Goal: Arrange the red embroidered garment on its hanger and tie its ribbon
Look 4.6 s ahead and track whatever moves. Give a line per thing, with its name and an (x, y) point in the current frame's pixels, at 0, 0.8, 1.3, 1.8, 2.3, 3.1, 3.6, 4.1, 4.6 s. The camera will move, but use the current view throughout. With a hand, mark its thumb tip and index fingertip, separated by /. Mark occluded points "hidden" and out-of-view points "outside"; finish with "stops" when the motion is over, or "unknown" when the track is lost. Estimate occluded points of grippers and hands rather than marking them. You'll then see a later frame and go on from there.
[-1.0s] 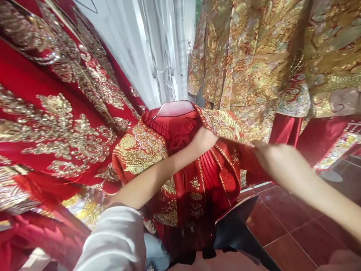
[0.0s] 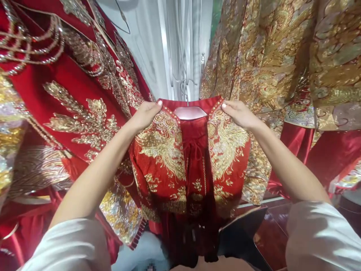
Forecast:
left hand: (164, 101)/(157, 116) (163, 137)/(148, 127) (170, 172)/(171, 165) (185, 175)/(184, 164) (194, 210)/(196, 218) (178, 214)/(177, 215) (196, 219)/(194, 221) (199, 218)/(196, 216) (199, 220)/(197, 217)
right hand: (221, 105)/(224, 115) (228, 133)/(236, 122) (230, 169)/(225, 165) (200, 177)/(197, 170) (205, 213)/(199, 210) (211, 216)/(213, 212) (204, 221)/(207, 214) (203, 222)/(205, 215) (202, 219)/(204, 219)

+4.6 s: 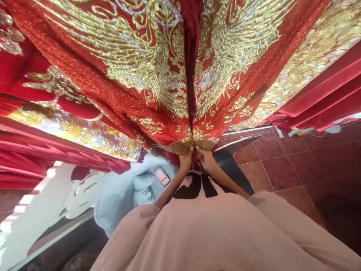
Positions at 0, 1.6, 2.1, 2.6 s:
red jacket with gold phoenix embroidery: (186, 75) (182, 71) (183, 69) (187, 60)
left hand: (193, 148)/(190, 145) (190, 141)/(190, 145) (187, 154)/(178, 153) outside
right hand: (195, 147)/(197, 147) outside outside outside

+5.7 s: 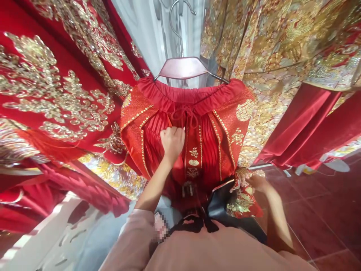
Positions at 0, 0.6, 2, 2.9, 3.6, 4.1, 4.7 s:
red pleated skirt with ribbon: (186, 139) (187, 141) (185, 141) (186, 145) (189, 170) (193, 164) (181, 151)
left hand: (184, 131)/(181, 136) (188, 133)/(189, 121) (173, 130)/(174, 133) (117, 87)/(119, 94) (153, 146)/(151, 145) (142, 125)/(141, 128) (100, 59)/(103, 44)
right hand: (238, 173)/(247, 182) (196, 118)/(192, 113) (185, 158)/(191, 166) (252, 86)/(253, 92) (253, 104)/(236, 118) (275, 78)/(280, 79) (251, 96)/(251, 95)

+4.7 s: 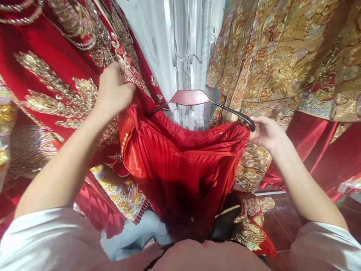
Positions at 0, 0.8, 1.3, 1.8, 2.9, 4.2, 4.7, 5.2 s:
red pleated skirt with ribbon: (183, 169) (197, 162) (190, 162) (186, 162) (184, 164) (187, 155) stops
left hand: (128, 93)/(132, 83) (222, 105)/(218, 107) (216, 104)/(215, 106) (155, 116)/(149, 107) (163, 101)/(154, 116) (191, 192)/(194, 197) (191, 195)/(193, 197) (196, 180)/(183, 173)
right hand: (249, 122)/(249, 121) (254, 126)/(252, 122) (226, 125)/(216, 125) (229, 117)/(228, 109) (216, 103)/(218, 103) (190, 191)/(188, 193) (190, 188)/(193, 189) (190, 162)/(190, 168)

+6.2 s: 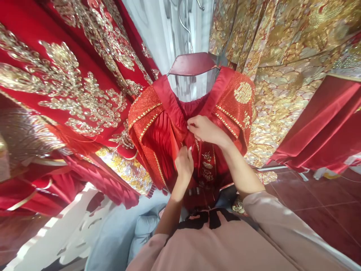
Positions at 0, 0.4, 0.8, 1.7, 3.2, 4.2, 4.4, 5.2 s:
left hand: (188, 148)/(190, 154) (184, 144)/(188, 144) (190, 147)/(195, 156) (188, 139)/(188, 149) (160, 105)/(162, 105) (178, 115)/(178, 118) (177, 111)/(177, 114) (184, 107)/(179, 114)
right hand: (190, 126)/(191, 133) (191, 152)/(193, 163) (193, 140)/(194, 141) (193, 139)/(189, 136) (196, 120)/(196, 127) (202, 113)/(200, 116) (205, 110)/(205, 112) (218, 107)/(220, 104)

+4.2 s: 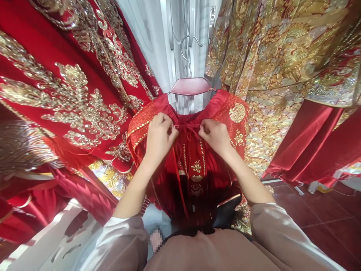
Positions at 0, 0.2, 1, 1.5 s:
left hand: (178, 130)/(178, 133) (177, 127)/(177, 130) (183, 124)/(179, 130) (156, 95)/(149, 110)
right hand: (200, 129)/(198, 131) (202, 126)/(202, 128) (215, 124)/(216, 121) (250, 109)/(247, 117)

